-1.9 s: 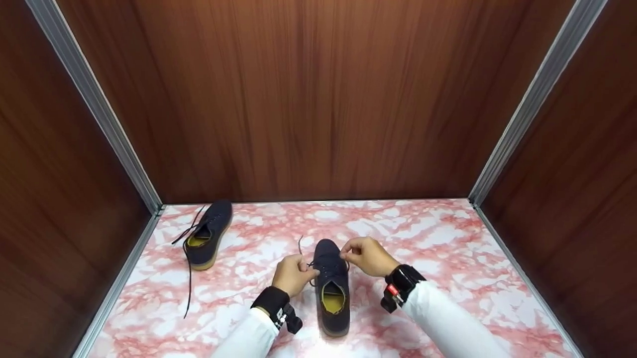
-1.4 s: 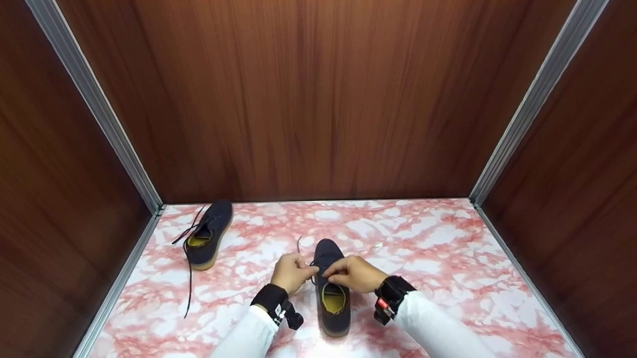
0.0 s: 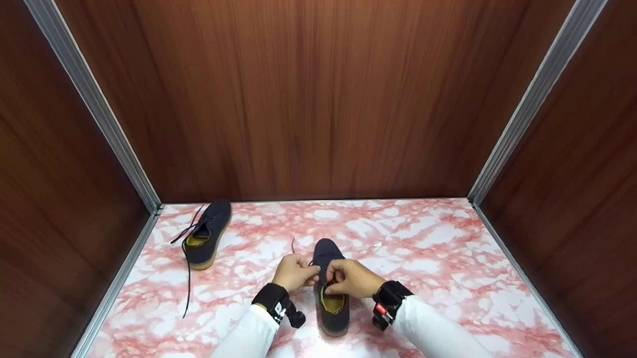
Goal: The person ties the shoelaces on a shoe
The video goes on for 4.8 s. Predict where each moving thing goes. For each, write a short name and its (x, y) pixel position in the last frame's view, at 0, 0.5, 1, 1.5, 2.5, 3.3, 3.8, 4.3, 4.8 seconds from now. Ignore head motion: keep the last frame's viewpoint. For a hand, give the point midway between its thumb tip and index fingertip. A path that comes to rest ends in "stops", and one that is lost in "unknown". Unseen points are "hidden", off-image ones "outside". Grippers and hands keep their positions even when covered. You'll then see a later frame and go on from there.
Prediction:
left hand: (318, 266) (317, 266) (305, 259) (314, 264) (304, 261) (310, 277) (322, 289) (345, 305) (323, 271)
right hand: (333, 283) (333, 279) (337, 271) (338, 270) (344, 262) stops

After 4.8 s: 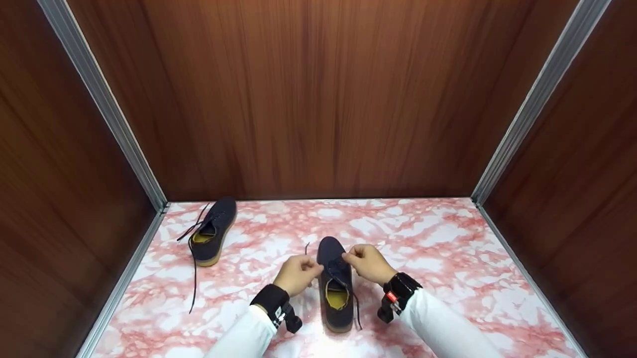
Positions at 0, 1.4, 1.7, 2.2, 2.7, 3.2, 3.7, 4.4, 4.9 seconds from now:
left hand: (327, 267) (340, 264) stops
right hand: (352, 257) (351, 254) (349, 251) (347, 245) (362, 242) (352, 274) (347, 280) (351, 274) (350, 273)

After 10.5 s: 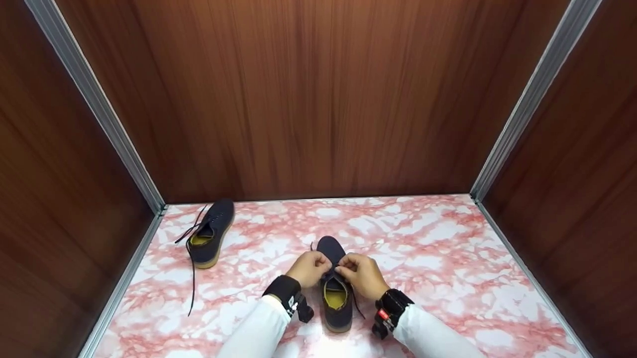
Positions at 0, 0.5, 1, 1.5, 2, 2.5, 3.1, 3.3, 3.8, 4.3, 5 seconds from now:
left hand: (335, 263) (333, 263) (331, 263) (331, 263) (331, 263) (329, 265) (330, 261) stops
right hand: (342, 265) (343, 266) (347, 271) (333, 282) (342, 272) (345, 269) (349, 262) (352, 260) (357, 259) (360, 265) (366, 267)

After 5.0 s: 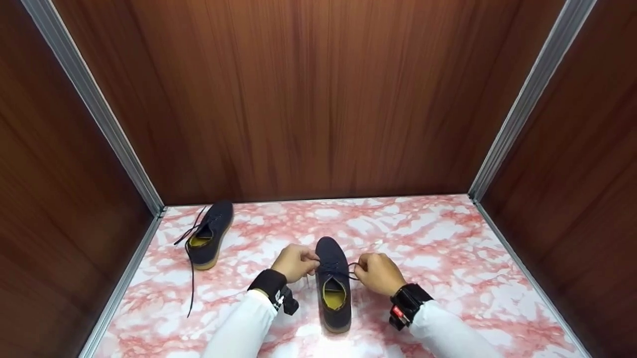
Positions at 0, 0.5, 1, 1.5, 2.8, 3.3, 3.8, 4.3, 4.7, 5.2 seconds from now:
left hand: (324, 260) (319, 264) (318, 264) (318, 265) (307, 266) (302, 269) (302, 272) (302, 272) (304, 273) (309, 272)
right hand: (364, 268) (368, 263) (365, 263) (364, 261) (380, 265) (382, 262) (383, 263) (383, 264) (383, 266) (377, 269)

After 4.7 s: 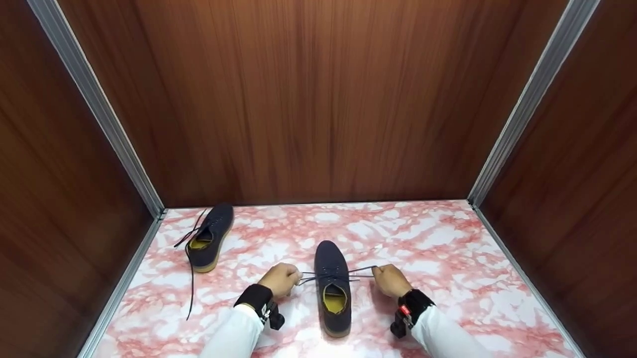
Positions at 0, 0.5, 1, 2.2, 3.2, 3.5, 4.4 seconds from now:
navy shoe with yellow lining: (333, 287) (333, 287) (333, 287) (335, 282) (354, 234) stops
dark shoelace: (332, 275) (332, 276) (332, 276) (352, 219) stops
left hand: (304, 277) (309, 275) (311, 280) (338, 290) (352, 244) (352, 242) (348, 248)
right hand: (383, 270) (377, 273) (369, 268) (351, 312) (365, 257) (363, 247) (360, 243)

